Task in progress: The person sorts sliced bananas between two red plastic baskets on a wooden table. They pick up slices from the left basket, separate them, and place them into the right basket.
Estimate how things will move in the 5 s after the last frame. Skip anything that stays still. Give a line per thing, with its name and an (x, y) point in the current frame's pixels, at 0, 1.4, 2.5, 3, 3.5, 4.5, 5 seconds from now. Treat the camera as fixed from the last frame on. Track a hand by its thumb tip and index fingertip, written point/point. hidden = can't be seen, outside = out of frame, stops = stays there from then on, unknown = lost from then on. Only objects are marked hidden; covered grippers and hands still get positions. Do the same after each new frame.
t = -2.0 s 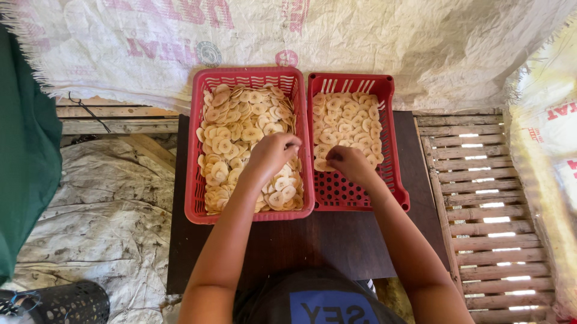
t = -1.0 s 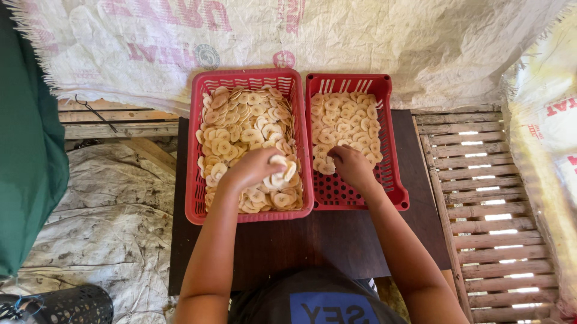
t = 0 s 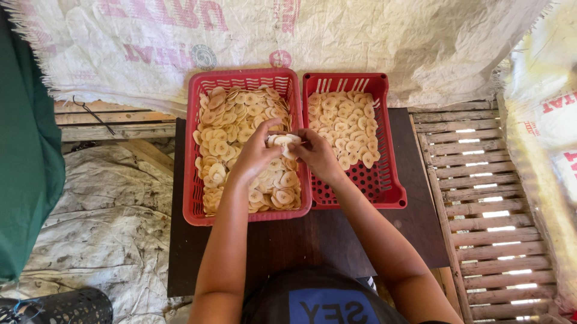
handful of banana slices: (285, 145) (310, 144) (307, 139) (316, 142) (272, 125) (304, 137) (304, 138)
left hand: (284, 147)/(278, 121) (307, 141)/(312, 140) (307, 135)/(311, 131) (317, 146)/(320, 144) (270, 121)/(272, 124) (306, 144)/(308, 141) (304, 141)/(308, 141)
right hand: (292, 144)/(292, 136) (343, 155)/(338, 150) (363, 157)/(359, 155) (327, 140)/(327, 132) (305, 140)/(301, 137) (312, 134)/(317, 126) (317, 130)/(316, 135)

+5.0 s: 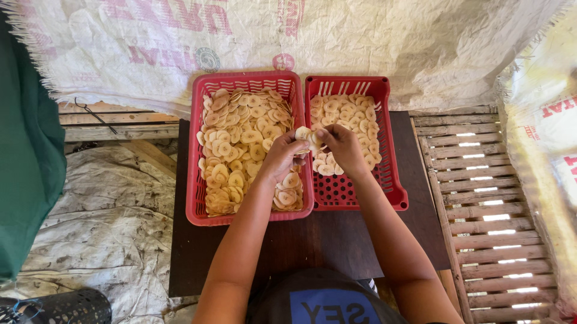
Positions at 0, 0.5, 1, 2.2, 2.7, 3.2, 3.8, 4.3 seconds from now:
handful of banana slices: (307, 138) (309, 139) (309, 139) (315, 149) (303, 146) (311, 145) (303, 134) (293, 130)
banana slice: (316, 135) (354, 142) (372, 160) hidden hidden hidden hidden hidden
banana slice: hidden hidden hidden (317, 146) (373, 171) (377, 169) stops
left hand: (307, 141)/(310, 141) (308, 143)/(311, 142) (308, 143)/(311, 143) (321, 154)/(322, 155) (307, 146)/(311, 132) (316, 154)/(313, 123) (300, 133)/(303, 130) (288, 131)/(291, 123)
right hand: (319, 131)/(318, 136) (355, 143)/(357, 142) (377, 154)/(375, 152) (322, 146)/(321, 145) (377, 164)/(374, 162) (321, 145)/(320, 139) (322, 134)/(318, 134) (338, 160)/(336, 161)

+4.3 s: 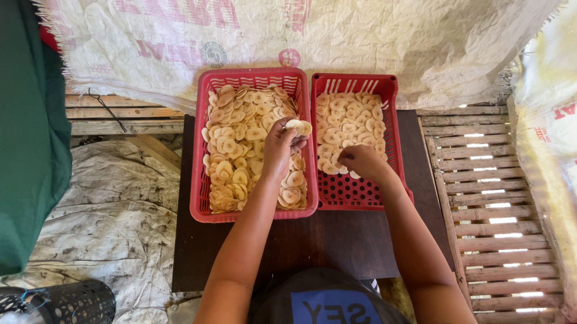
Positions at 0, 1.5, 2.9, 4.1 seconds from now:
handful of banana slices: (298, 128) (326, 138) hidden hidden
left hand: (293, 128)/(296, 120) (325, 149)/(326, 129) (315, 153)/(300, 132) (314, 152)/(296, 130)
right hand: (343, 159)/(340, 160) (339, 143)/(337, 139) (394, 140)/(407, 126) (392, 141)/(401, 127)

